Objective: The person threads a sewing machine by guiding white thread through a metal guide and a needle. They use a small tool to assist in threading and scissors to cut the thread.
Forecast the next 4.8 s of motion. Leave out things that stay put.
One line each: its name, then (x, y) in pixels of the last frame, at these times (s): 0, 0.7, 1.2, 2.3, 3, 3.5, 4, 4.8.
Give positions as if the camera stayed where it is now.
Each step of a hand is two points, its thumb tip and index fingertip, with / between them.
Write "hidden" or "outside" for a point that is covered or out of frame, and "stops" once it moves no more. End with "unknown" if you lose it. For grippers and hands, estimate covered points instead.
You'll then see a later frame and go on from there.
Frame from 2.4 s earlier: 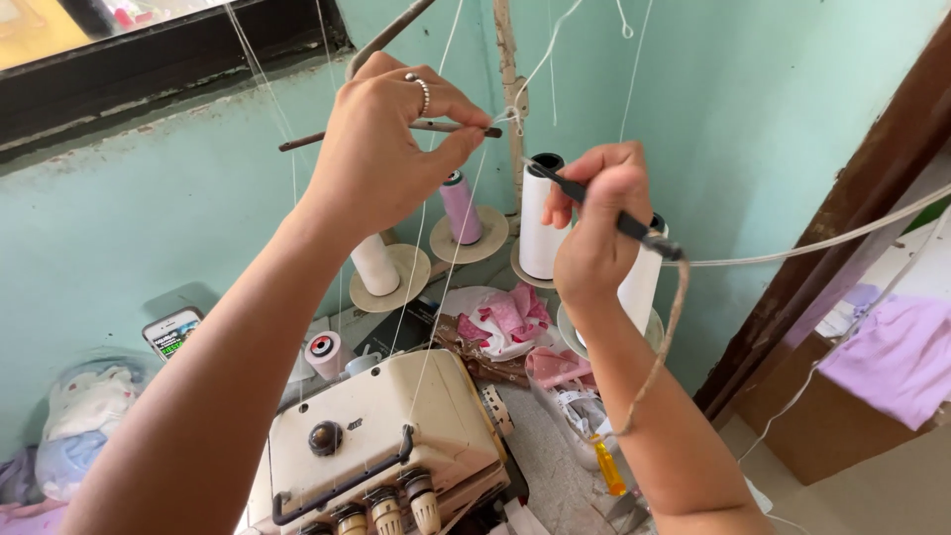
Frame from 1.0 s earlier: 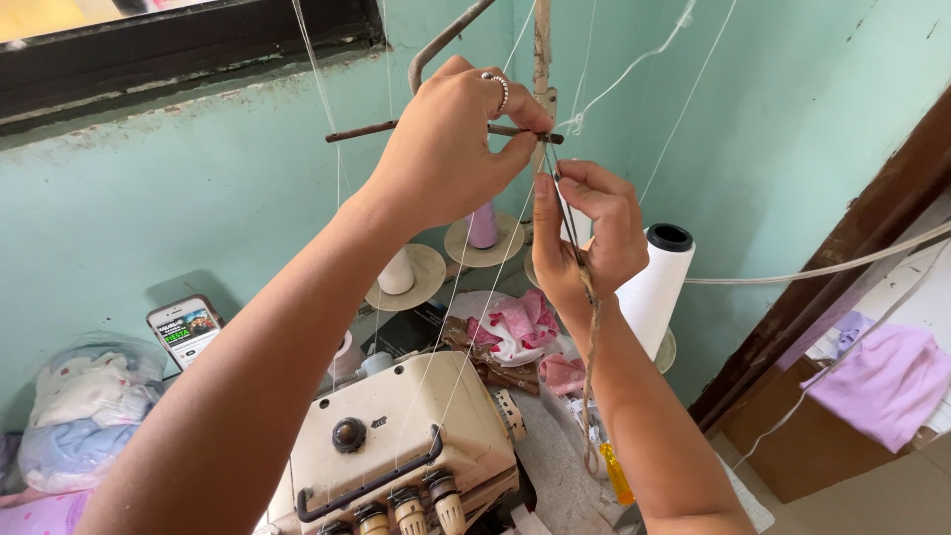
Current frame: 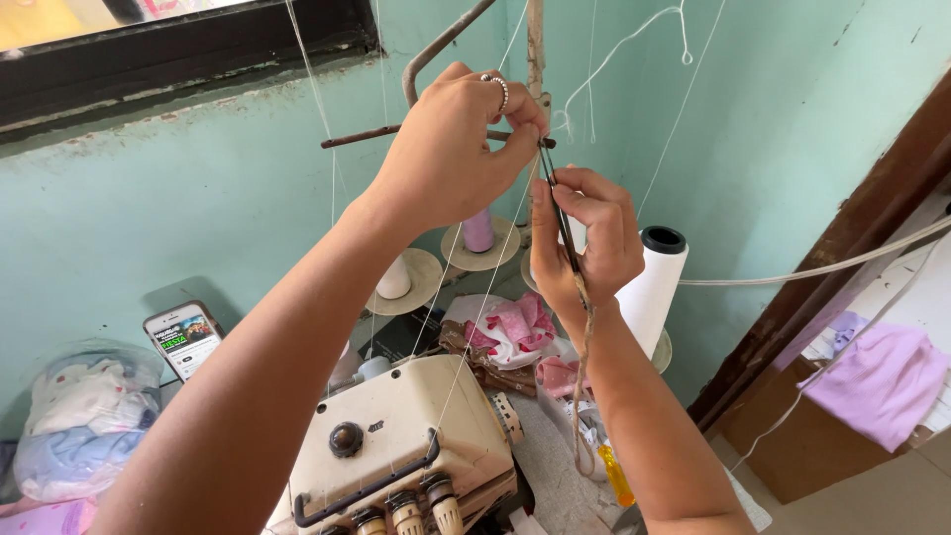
black tweezers with cord loop: (562, 220) (564, 227) (561, 227) (559, 229) (554, 227) (554, 231) (553, 226) (608, 231)
left hand: (522, 128)/(537, 142) (533, 128)/(530, 142) (527, 131)/(523, 155) (520, 139)/(539, 143) (514, 141)/(536, 140) (516, 140)/(534, 141) (521, 145)/(538, 140) (533, 146)/(541, 141)
right hand: (541, 184)/(559, 200) (542, 187)/(558, 207) (538, 187)/(551, 203) (536, 186)/(553, 203) (537, 188)/(551, 208) (535, 184)/(547, 206) (534, 186)/(550, 206) (585, 199)/(602, 198)

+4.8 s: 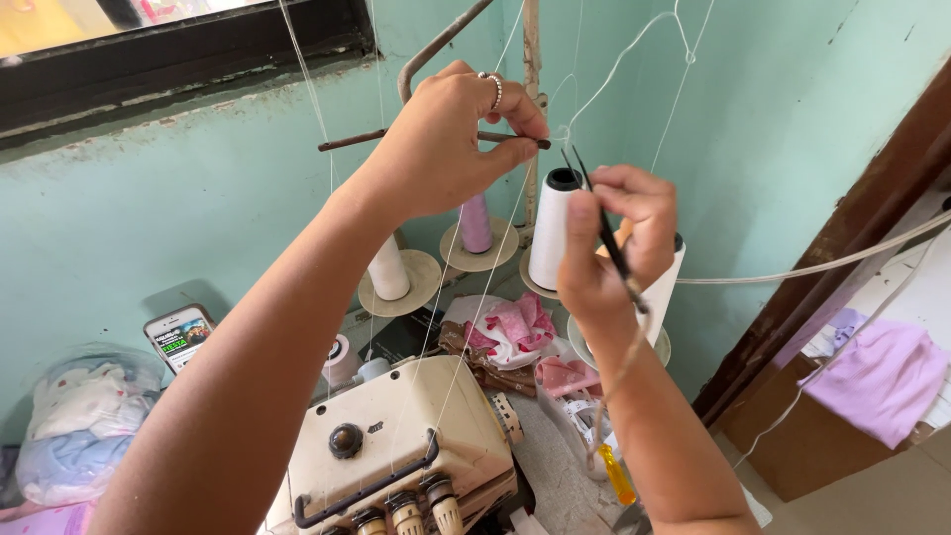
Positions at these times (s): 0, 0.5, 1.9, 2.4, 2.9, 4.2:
black tweezers with cord loop: (606, 230) (754, 335) (756, 425) (836, 477) (627, 416) (608, 414)
pink-handled thread snips: (632, 519) (632, 519) (632, 519) (632, 519) (632, 519) outside
left hand: (531, 147)/(538, 141) (530, 142)/(541, 141) (523, 143)/(528, 155) (532, 372)/(517, 367) unknown
right hand: (583, 199)/(600, 198) (758, 320)/(751, 294) (745, 414)/(737, 379) (803, 474)/(798, 429) (635, 413)/(598, 406) (666, 531)/(650, 524)

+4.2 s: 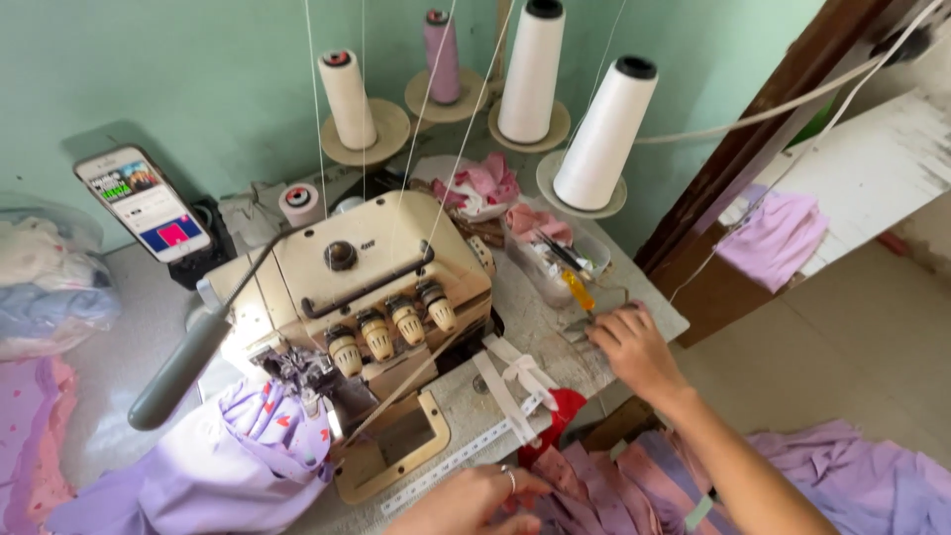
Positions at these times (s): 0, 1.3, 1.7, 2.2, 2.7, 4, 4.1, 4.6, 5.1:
pink-handled thread snips: (594, 325) outside outside outside outside outside outside outside outside
left hand: (539, 519)/(553, 503) outside outside outside outside outside outside outside outside
right hand: (600, 335)/(588, 331) outside outside outside outside outside outside outside outside

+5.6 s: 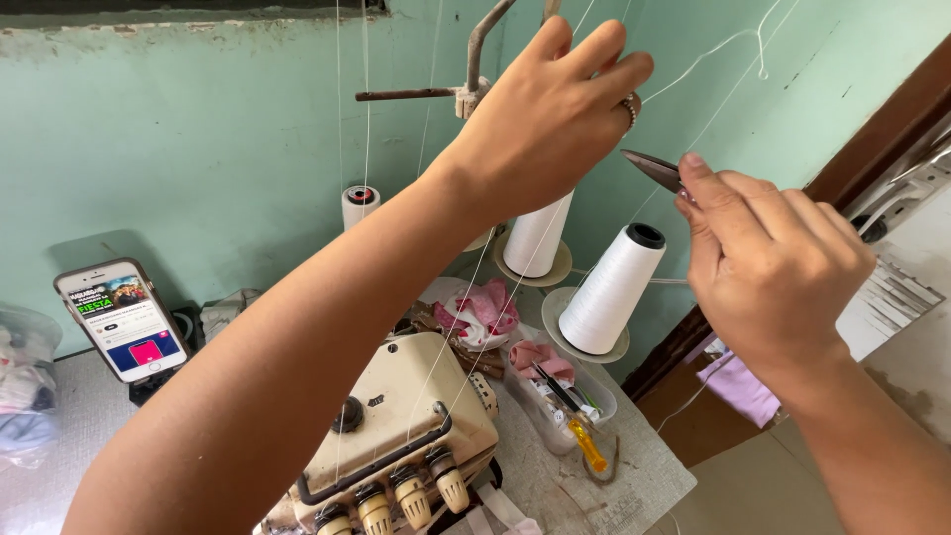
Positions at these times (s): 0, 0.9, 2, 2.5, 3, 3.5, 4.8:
pink-handled thread snips: (673, 180) (641, 126) (725, 111) (607, 495) (607, 297) stops
white thread strand: (648, 98) (610, 113) (617, 126) hidden hidden hidden (629, 95)
left hand: (592, 102)/(599, 118) (565, 117)/(576, 124) (562, 176)/(551, 186) (482, 516)/(443, 494) outside outside unknown
right hand: (692, 174)/(687, 164) (600, 129)/(601, 142) (689, 113)/(677, 114) (600, 507)/(598, 476) outside outside (667, 145)/(661, 150)

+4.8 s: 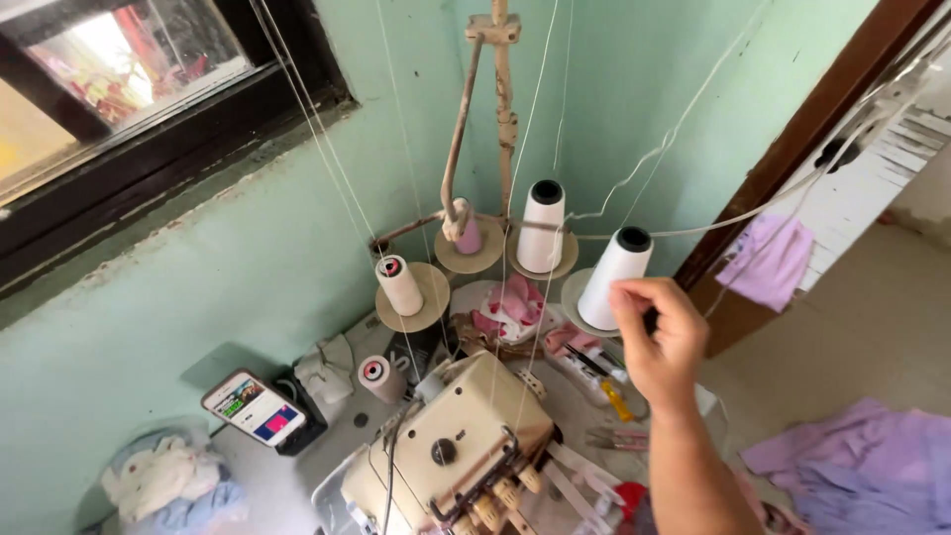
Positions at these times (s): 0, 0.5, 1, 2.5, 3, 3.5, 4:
white thread strand: (594, 213) (558, 197) (568, 190) (547, 206) (568, 207) (541, 182) (551, 177)
right hand: (619, 297)/(614, 296) (595, 198)/(589, 204) (577, 263)/(584, 250) (544, 236)/(572, 195) (549, 230)/(576, 174) (549, 205)/(548, 173) (551, 188)/(543, 174)

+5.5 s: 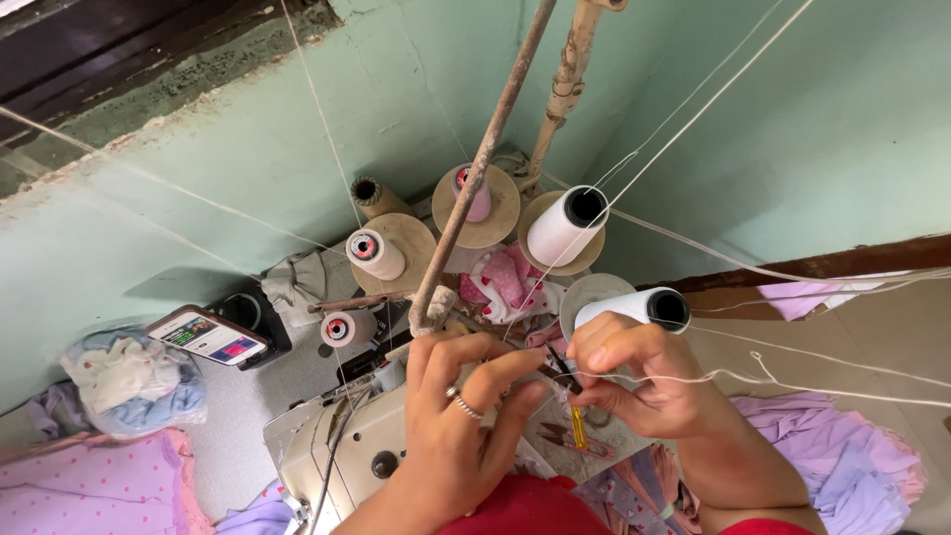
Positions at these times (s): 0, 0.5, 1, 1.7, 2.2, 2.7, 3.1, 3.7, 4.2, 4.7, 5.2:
black tweezers with cord loop: (559, 363) (559, 363) (559, 363) (559, 363) (559, 363) (559, 363) (559, 363) (559, 363) (563, 363) (625, 429) (659, 331)
white thread strand: (587, 374) (589, 389) (588, 395) (596, 394) (599, 377) (586, 373) (584, 378) (581, 375) (570, 387) (577, 367) (581, 348)
left hand: (539, 381)/(533, 360) (558, 399)/(544, 388) (560, 402)/(547, 392) (572, 420)/(570, 401) (557, 397)/(549, 372) (541, 435)/(543, 421) (576, 475)/(576, 464) (556, 490)/(555, 481) (541, 478)/(541, 469) (584, 416)/(593, 379) (561, 379)/(565, 358)
right hand: (580, 396)/(600, 363) (572, 400)/(609, 370) (570, 401)/(589, 353) (576, 396)/(585, 354) (580, 392)/(605, 334) (635, 401)/(635, 385) (644, 405)/(635, 393) (595, 424)/(566, 407) (561, 364)/(569, 354) (633, 426)/(624, 390) (659, 350)/(635, 329)

